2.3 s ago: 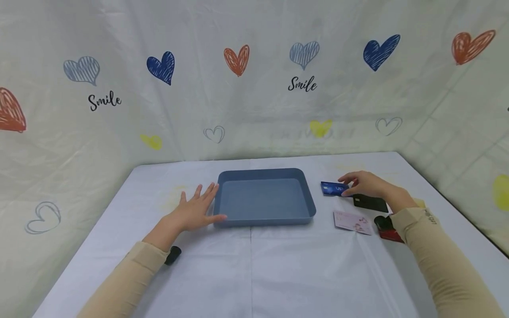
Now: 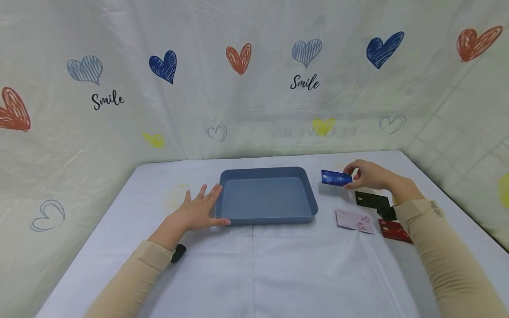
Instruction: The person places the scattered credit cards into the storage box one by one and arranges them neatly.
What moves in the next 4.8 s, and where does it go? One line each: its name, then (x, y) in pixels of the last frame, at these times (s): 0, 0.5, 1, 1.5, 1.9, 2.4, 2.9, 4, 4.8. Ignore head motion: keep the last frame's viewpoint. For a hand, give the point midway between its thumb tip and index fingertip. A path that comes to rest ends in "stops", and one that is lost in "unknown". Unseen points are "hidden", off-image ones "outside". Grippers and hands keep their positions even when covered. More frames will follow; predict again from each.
blue VIP card: (336, 178) (331, 174) (317, 173) (295, 178) (286, 177) (277, 176) (265, 177) (245, 185) (240, 188)
right hand: (351, 182) (346, 178) (331, 177) (309, 179) (299, 178) (291, 177) (278, 178) (257, 185) (252, 187)

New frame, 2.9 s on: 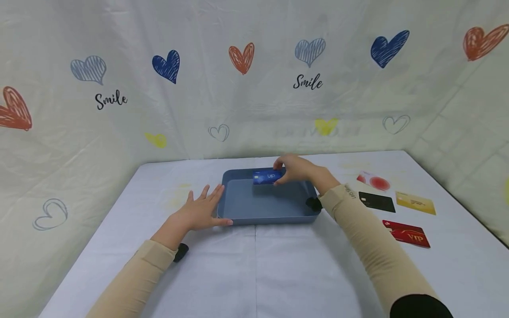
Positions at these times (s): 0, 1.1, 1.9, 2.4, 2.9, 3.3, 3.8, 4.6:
blue VIP card: (268, 178) (247, 185) (242, 187) stops
right hand: (281, 178) (260, 185) (255, 187) (254, 187) (255, 188) (255, 187) (255, 186) (262, 178)

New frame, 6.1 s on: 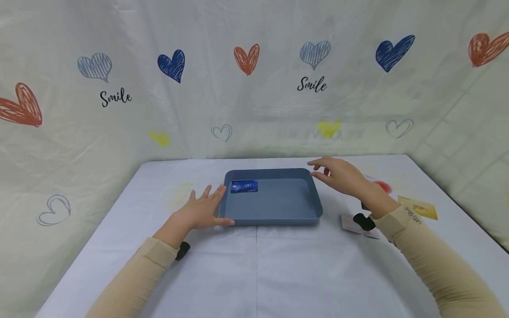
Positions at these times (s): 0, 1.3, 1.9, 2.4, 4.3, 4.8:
right hand: (318, 171) (363, 167) (373, 171) (383, 178) (398, 190) unknown

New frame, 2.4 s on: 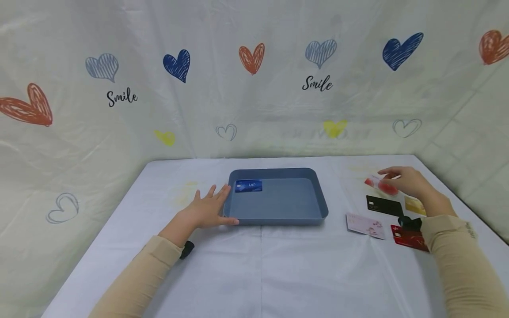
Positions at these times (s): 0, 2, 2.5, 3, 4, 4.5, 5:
white card with red circles: (382, 185) (382, 184) hidden hidden (381, 157) (367, 161) (351, 165)
right hand: (390, 178) (405, 191) unknown

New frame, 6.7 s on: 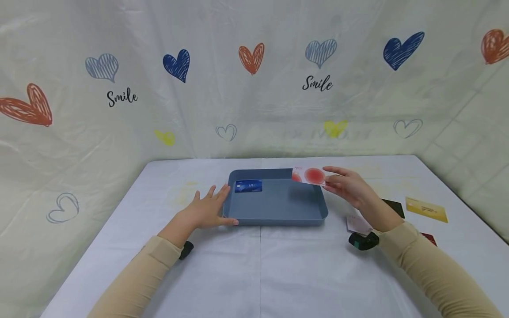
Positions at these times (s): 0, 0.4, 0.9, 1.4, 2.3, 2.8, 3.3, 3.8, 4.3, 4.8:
white card with red circles: (309, 176) (298, 177) (286, 179) (275, 183) (258, 188) (254, 195) (251, 198) stops
right hand: (330, 172) (320, 173) (308, 175) (296, 179) (278, 184) (273, 189) (270, 192) (269, 192) (268, 197) (267, 199)

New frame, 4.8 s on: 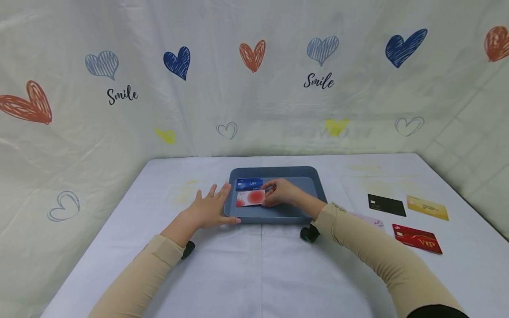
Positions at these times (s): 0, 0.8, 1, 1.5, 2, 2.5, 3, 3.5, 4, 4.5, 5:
right hand: (268, 197) (266, 198) (266, 198) (266, 198) (266, 198) (267, 196) (274, 191) (293, 190) (313, 189) (340, 185) (363, 192)

